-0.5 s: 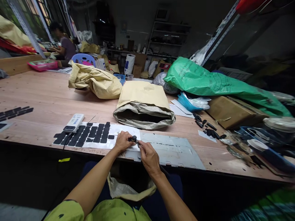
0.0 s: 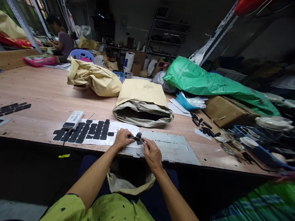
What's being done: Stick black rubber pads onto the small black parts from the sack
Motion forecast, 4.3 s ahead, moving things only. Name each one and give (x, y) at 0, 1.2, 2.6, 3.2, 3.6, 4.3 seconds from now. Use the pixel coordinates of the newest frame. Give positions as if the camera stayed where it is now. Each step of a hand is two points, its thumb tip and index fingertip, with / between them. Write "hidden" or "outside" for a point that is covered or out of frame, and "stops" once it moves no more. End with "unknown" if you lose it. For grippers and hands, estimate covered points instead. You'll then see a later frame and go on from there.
small hammer with black handle: (150, 150) (159, 137) stops
left hand: (134, 139)/(134, 137) (128, 177)/(127, 176) unknown
right hand: (146, 142)/(142, 138) (150, 131)/(150, 128) stops

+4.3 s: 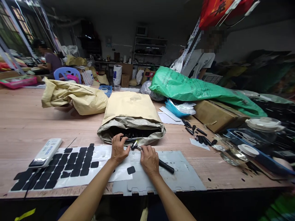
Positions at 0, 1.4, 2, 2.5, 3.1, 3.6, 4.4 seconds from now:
small black oblong part: (125, 145) (129, 151) (130, 151) (131, 151) (131, 150) (133, 149) (124, 163)
left hand: (128, 144)/(127, 138) (127, 154)/(127, 151) (127, 154)/(128, 151) (127, 153)/(128, 150) (127, 153)/(129, 151) (132, 153)/(132, 151) (123, 166)/(122, 162)

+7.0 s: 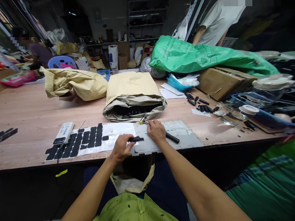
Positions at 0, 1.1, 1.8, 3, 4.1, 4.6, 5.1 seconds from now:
small hammer with black handle: (160, 131) (160, 131) (160, 131) (160, 131) (145, 148) (146, 148) (157, 140)
left hand: (133, 142)/(134, 139) (127, 115)/(128, 115) (132, 136)/(132, 135) (130, 141)/(130, 138) stops
right hand: (149, 125)/(148, 123) (149, 125)/(149, 123) (149, 125)/(149, 123) (150, 126)/(152, 125) (139, 142)/(137, 140) (140, 142)/(138, 139) (149, 132)/(147, 130)

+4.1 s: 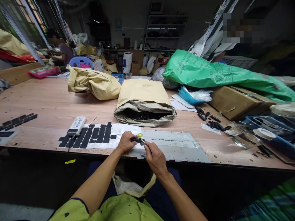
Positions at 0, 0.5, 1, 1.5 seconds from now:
small hammer with black handle: (152, 152) (152, 152) (164, 147) (169, 138)
right hand: (146, 146)/(144, 143) (147, 146)/(145, 142) (156, 137)/(155, 135) (159, 131)/(159, 129)

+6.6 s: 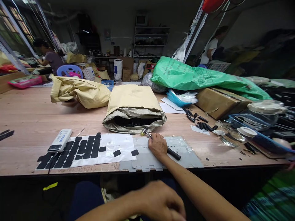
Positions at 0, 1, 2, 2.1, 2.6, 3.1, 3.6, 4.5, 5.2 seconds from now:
small hammer with black handle: (161, 145) (161, 144) (162, 150) (156, 158) (145, 169) (145, 170) (150, 165) (163, 150) (162, 150)
small black oblong part: hidden (122, 123) (127, 152) (127, 153) (125, 152) (125, 152) (127, 153) stops
left hand: outside (122, 125)/(121, 123) (125, 155)/(126, 152) (125, 156)/(126, 152) (126, 155)/(126, 152) (125, 155)/(125, 153) (125, 155)/(126, 153) (126, 151)/(127, 151) (127, 153)/(127, 152)
right hand: (151, 138)/(152, 137) (151, 138)/(152, 137) (154, 141)/(153, 138) (149, 151)/(148, 147) (142, 165)/(138, 154) (138, 161)/(132, 152) (144, 157)/(140, 148) (153, 142)/(150, 137) (152, 143)/(150, 138)

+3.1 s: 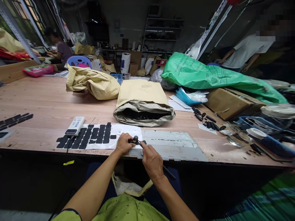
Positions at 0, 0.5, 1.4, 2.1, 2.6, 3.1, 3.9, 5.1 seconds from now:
small hammer with black handle: (153, 157) (158, 153) (169, 143) stops
small black oblong part: (133, 141) (135, 142) (135, 140) (137, 140) (148, 178) hidden hidden hidden
left hand: (133, 144)/(134, 142) (133, 144)/(134, 142) (135, 140)/(135, 140) (136, 141)/(136, 141) (144, 179)/(146, 176) (127, 178)/(127, 178) (129, 174)/(130, 172) unknown
right hand: (147, 149)/(141, 141) (153, 146)/(148, 138) (160, 135)/(157, 130) stops

